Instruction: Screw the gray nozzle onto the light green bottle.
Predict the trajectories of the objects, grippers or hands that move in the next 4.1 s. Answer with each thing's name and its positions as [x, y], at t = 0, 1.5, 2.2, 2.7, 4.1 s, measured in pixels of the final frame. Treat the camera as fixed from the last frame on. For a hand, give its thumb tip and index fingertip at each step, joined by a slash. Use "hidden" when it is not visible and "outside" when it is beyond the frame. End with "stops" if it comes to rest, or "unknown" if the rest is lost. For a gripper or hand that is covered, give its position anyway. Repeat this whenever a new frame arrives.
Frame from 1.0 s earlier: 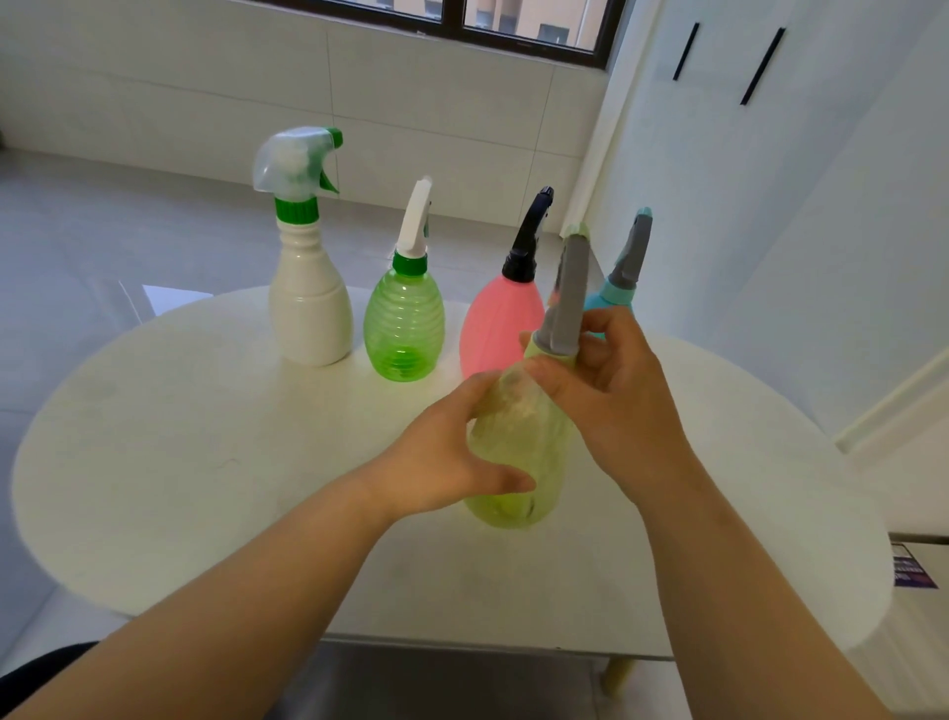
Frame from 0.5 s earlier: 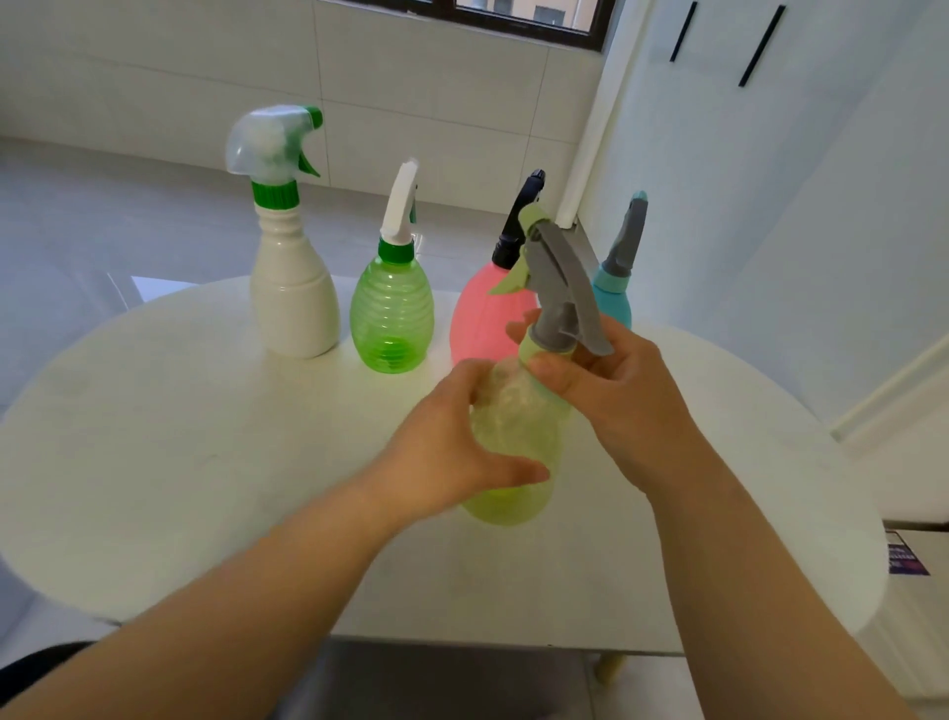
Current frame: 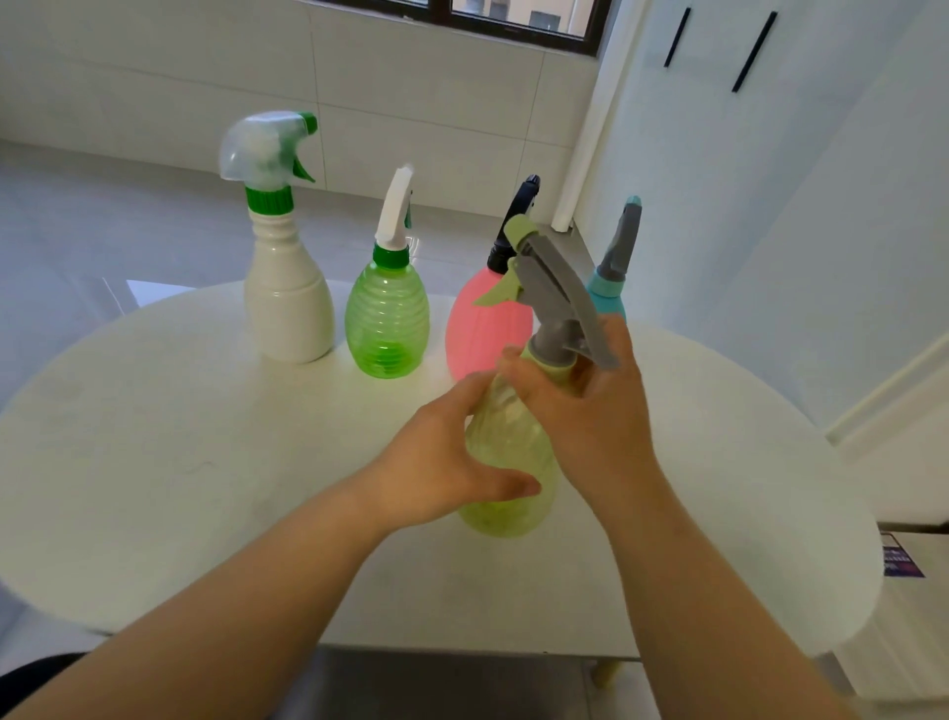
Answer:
light green translucent bottle: [513, 448] [517, 447] [531, 502] [528, 473] [673, 352]
gray spray nozzle with light green trigger: [553, 294] [552, 297] [624, 321] [614, 313] [754, 243]
left hand: [539, 482]/[525, 371] [533, 481]/[523, 371] [523, 591]/[545, 444] [537, 561]/[529, 440] [462, 456]/[437, 398]
right hand: [497, 352]/[542, 330] [509, 375]/[503, 312] [558, 405]/[540, 400] [532, 349]/[542, 368] [701, 271]/[725, 266]

